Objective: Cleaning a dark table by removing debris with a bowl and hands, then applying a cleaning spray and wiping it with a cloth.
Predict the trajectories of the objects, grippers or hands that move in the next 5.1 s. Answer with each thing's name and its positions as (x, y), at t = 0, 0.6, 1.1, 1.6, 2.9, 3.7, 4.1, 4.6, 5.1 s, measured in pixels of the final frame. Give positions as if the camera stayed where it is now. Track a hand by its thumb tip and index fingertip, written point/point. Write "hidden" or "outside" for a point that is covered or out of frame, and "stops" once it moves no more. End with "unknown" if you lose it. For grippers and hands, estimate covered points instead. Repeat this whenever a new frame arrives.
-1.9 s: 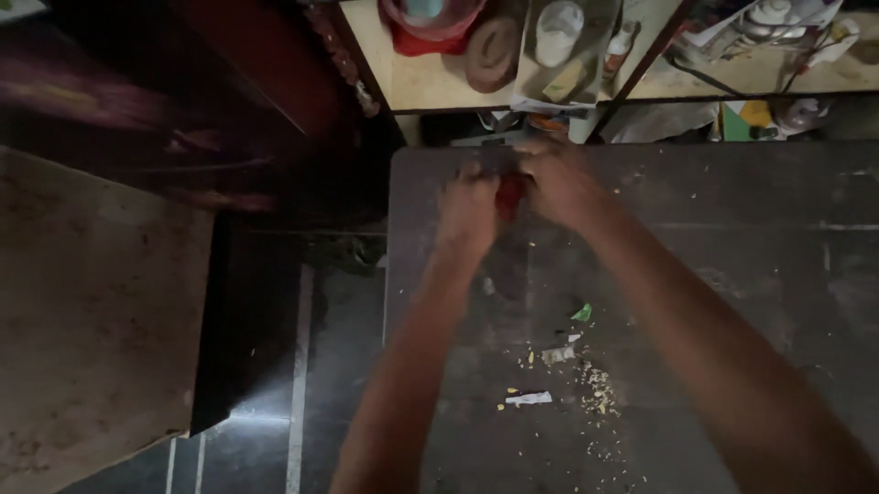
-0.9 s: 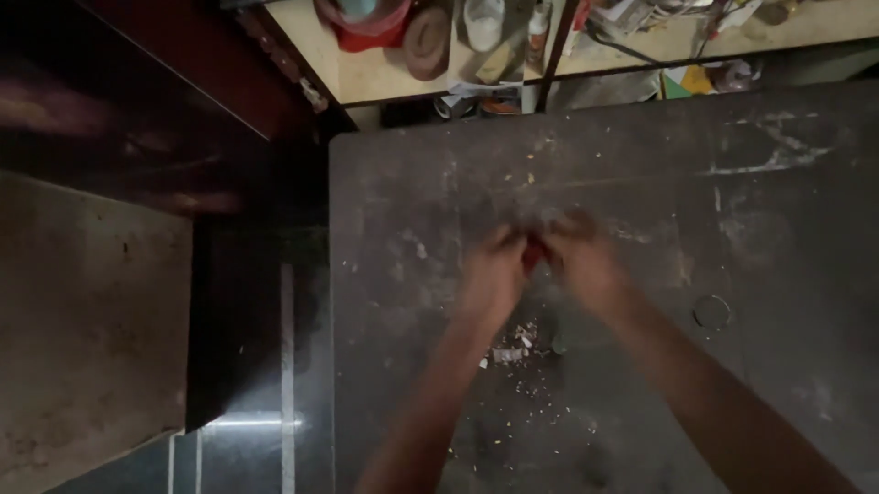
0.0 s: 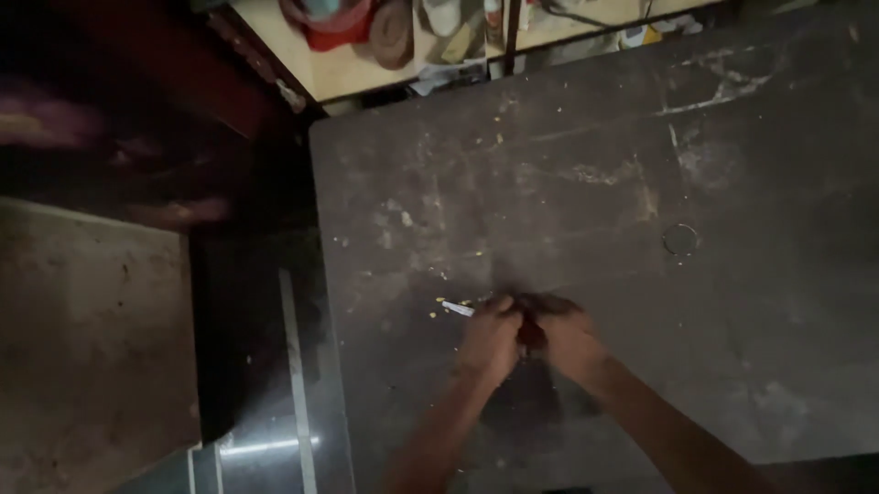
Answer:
red patterned cloth: (530, 327) (442, 269) (523, 312) (500, 334) (519, 353) (542, 374) (557, 364) (579, 386) (582, 390)
yellow oval bowl: hidden hidden hidden hidden hidden hidden outside outside (660, 352)
white paper strip: (457, 309) (459, 303) hidden hidden hidden (475, 375) stops
grey paper scrap: (501, 305) (501, 305) (538, 340) (514, 378) hidden hidden hidden (411, 428) (411, 428)
left hand: (512, 330)/(515, 319) (418, 274)/(422, 269) (507, 339)/(501, 302) (474, 327)/(490, 302) (513, 375)/(522, 340) (522, 396)/(536, 371) (546, 415)/(559, 375) (583, 413)/(584, 380) (578, 407)/(544, 368)
right hand: (536, 325)/(530, 315) (449, 264)/(447, 258) (528, 321)/(511, 303) (495, 336)/(487, 322) (536, 358)/(531, 353) (545, 378)/(547, 364) (573, 374)/(570, 353) outside (638, 389)/(639, 377)

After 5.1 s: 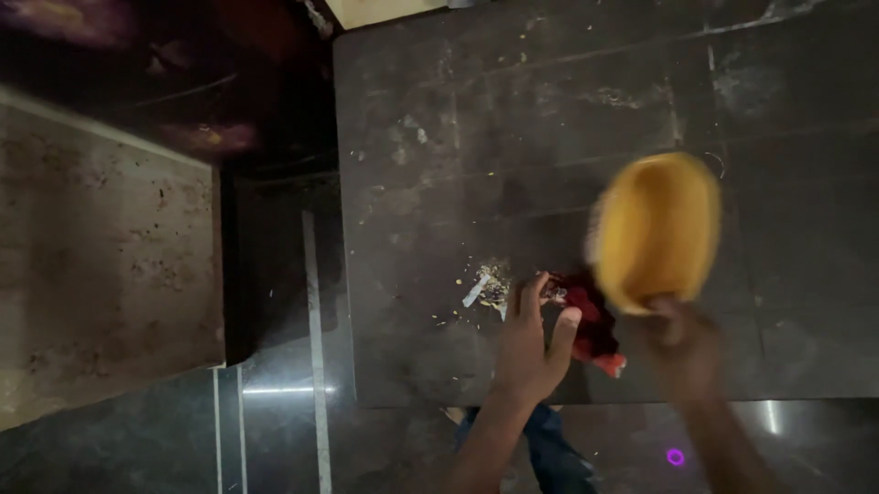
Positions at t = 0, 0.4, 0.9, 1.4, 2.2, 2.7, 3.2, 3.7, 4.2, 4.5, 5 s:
red patterned cloth: (588, 321) (588, 321) (615, 289) (496, 275) (458, 282) (479, 221) (502, 278) (514, 276) (435, 296) (479, 312) (399, 317)
yellow oval bowl: (657, 233) (491, 238) (299, 255) (303, 323) (320, 333) (328, 336) (318, 336) (309, 329) (290, 331) (273, 333) (280, 327)
white paper strip: (475, 291) (475, 291) (475, 291) (453, 288) (396, 308) (396, 308) (396, 308) (396, 308) (392, 319) (397, 320) (359, 318)
grey paper scrap: (422, 336) (422, 336) (422, 336) (422, 336) (422, 336) (422, 336) (422, 336) (422, 336) (422, 336) (422, 336) (366, 351)
small green scrap: (516, 304) (516, 304) (516, 304) hidden hidden hidden (491, 288) (486, 284) (463, 299) (450, 309) (373, 315)
pile of crumbs: (492, 285) (492, 285) (492, 285) (453, 282) (398, 305) (398, 305) (398, 305) (398, 305) (397, 312) (408, 308) (365, 325)
left hand: (572, 311)/(543, 277) (498, 265)/(489, 270) (322, 295)/(301, 292) (322, 354)/(302, 342) (351, 353)/(336, 341) (354, 361)/(338, 326) (350, 365)/(339, 327) (351, 358)/(338, 324) (337, 362)/(324, 323) (331, 361)/(318, 322) (337, 359)/(329, 318)
right hand: (640, 313)/(642, 302) (544, 324)/(579, 265) (604, 298)/(613, 276) (483, 301)/(498, 270) (458, 298)/(464, 265) (478, 244)/(485, 212) (495, 276)/(501, 261) (501, 296)/(506, 272) (424, 315)/(423, 292) (455, 324)/(459, 299) (375, 331)/(389, 314)

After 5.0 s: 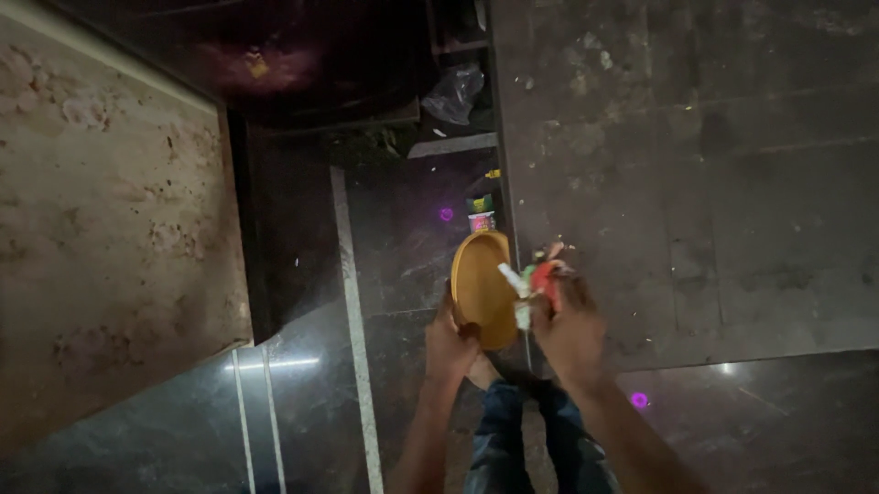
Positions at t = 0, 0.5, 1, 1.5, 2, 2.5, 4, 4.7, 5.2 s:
red patterned cloth: (548, 276) (614, 229) (649, 289) (607, 300) (675, 324) (559, 325) (591, 286) (543, 275) (652, 193)
yellow oval bowl: (483, 290) (486, 288) (486, 292) (483, 317) (491, 329) (485, 331) (483, 324) (483, 310) (482, 295)
white paper strip: (512, 279) (492, 280) (497, 275) (492, 305) (503, 324) (496, 313) (496, 311) (497, 302) (494, 281)
pile of crumbs: (526, 285) (485, 294) (482, 283) (480, 315) (492, 332) (486, 329) (483, 326) (483, 314) (481, 298)
left hand: (470, 327)/(449, 282) (477, 322)/(448, 276) (474, 323)/(453, 280) (474, 348)/(457, 324) (487, 367)/(472, 331) (478, 370)/(454, 332) (481, 359)/(463, 333) (476, 346)/(457, 313) (477, 330)/(454, 294)
right hand: (544, 292)/(556, 272) (603, 240)/(614, 228) (655, 281)/(654, 283) (603, 316)/(616, 295) (701, 321)/(700, 294) (564, 355)/(565, 321) (594, 322)/(608, 296) (562, 297)/(559, 264) (655, 194)/(682, 161)

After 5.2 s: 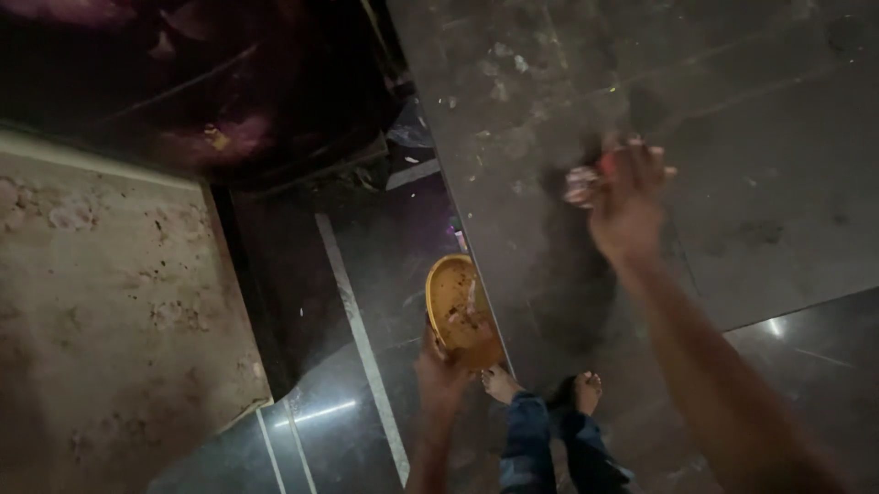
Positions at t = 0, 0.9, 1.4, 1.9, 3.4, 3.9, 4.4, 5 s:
red patterned cloth: (593, 177) (585, 103) (524, 154) (502, 154) outside outside (683, 179) (758, 344)
yellow oval bowl: (461, 312) (442, 271) (432, 238) (423, 217) hidden hidden (652, 352) (688, 358)
white paper strip: (471, 295) (451, 254) (439, 226) (429, 204) hidden hidden hidden hidden
pile of crumbs: (461, 314) (444, 272) (432, 245) (419, 223) hidden hidden (656, 345) (682, 338)
left hand: (463, 348)/(435, 316) (443, 302)/(414, 279) (431, 274)/(407, 245) (413, 252)/(392, 219) unknown
right hand: (597, 177)/(613, 140) (616, 107)/(598, 85) (539, 159)/(534, 143) (509, 165)/(507, 153) outside (616, 17)/outside (699, 157)/(680, 162) (774, 327)/(739, 310)

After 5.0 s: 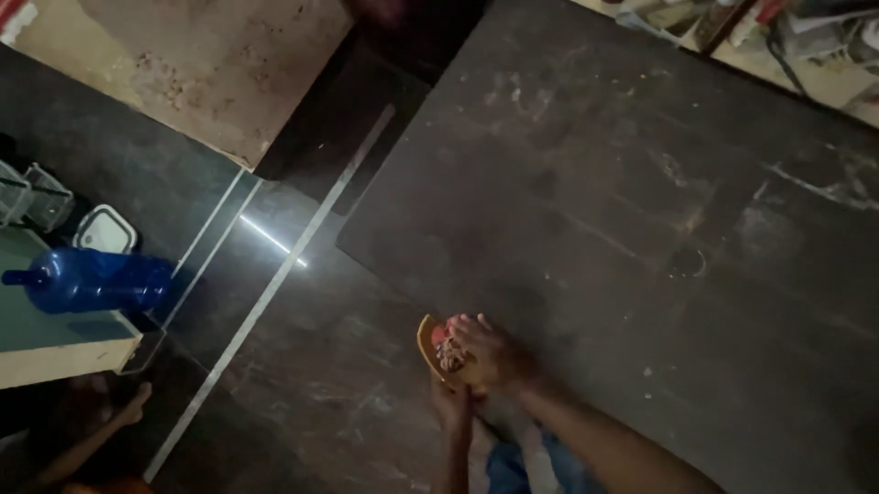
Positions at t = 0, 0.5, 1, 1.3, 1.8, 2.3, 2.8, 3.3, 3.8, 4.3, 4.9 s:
red patterned cloth: (450, 344) (499, 259) (687, 229) (599, 336) (853, 187) (729, 169) (584, 368) (644, 394) (591, 432) (684, 415) (859, 388)
yellow oval bowl: (442, 357) (462, 357) (475, 364) (497, 391) (507, 408) (517, 424) (548, 418) (561, 430) (566, 442) (597, 455) (616, 469)
white paper strip: hidden hidden hidden hidden hidden hidden hidden (562, 417) (579, 428) (596, 440) (616, 458)
pile of crumbs: (458, 353) (468, 355) (481, 361) (502, 388) (518, 398) (534, 408) (552, 418) (567, 430) (582, 444) (602, 455) (620, 466)
left hand: (466, 379)/(448, 359) (475, 384)/(461, 368) (490, 387)/(470, 374) (511, 415)/(479, 393) unknown
right hand: (468, 347)/(464, 322) (518, 279)/(521, 256) (699, 248)/(693, 238) (610, 329)/(582, 332) outside/(846, 182) (739, 198)/(736, 188) (609, 387)/(589, 358) (685, 393)/(664, 370) (633, 451)/(615, 425) (690, 456)/(681, 438) (835, 407)/(830, 403)

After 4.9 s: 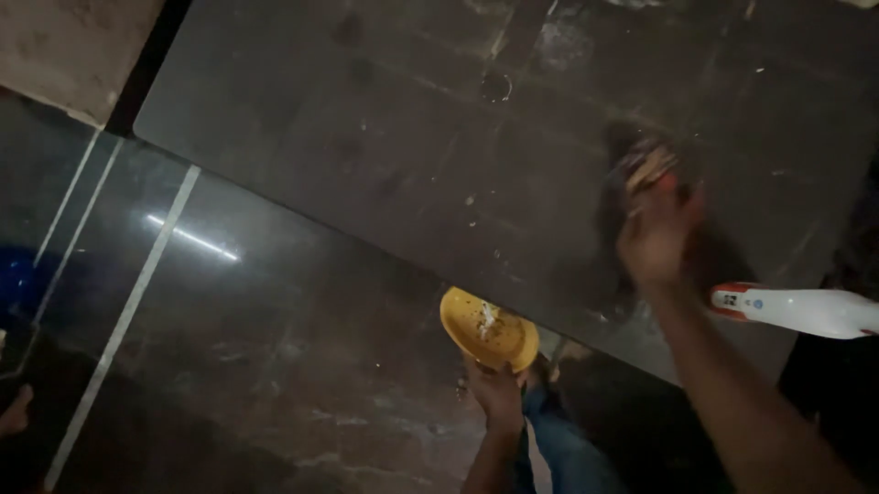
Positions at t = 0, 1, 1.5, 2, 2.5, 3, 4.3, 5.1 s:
red patterned cloth: (650, 172) (573, 297) (573, 297) (573, 297) (831, 82) (725, 66) (617, 359) (517, 398)
yellow oval bowl: (488, 329) (528, 347) (528, 342) (525, 343) (539, 364) hidden (557, 365) (521, 398)
white spray bottle: (799, 309) (813, 302) (537, 146) (467, 123) stops
pile of crumbs: (490, 325) (528, 340) (528, 335) (523, 335) hidden hidden hidden hidden
left hand: (500, 356)/(474, 340) (537, 360)/(508, 348) (544, 363)/(516, 344) (538, 365)/(509, 350) (552, 371)/(521, 358) (545, 410)/(533, 409) (600, 396)/(579, 383) (555, 421)/(542, 404)
right hand: (641, 202)/(640, 203) (758, 314)/(786, 288) (525, 185)/(542, 151) (519, 243)/(535, 205) (859, 50)/(826, 72) (727, 74)/(728, 51) (609, 383)/(607, 348) (527, 393)/(527, 347)

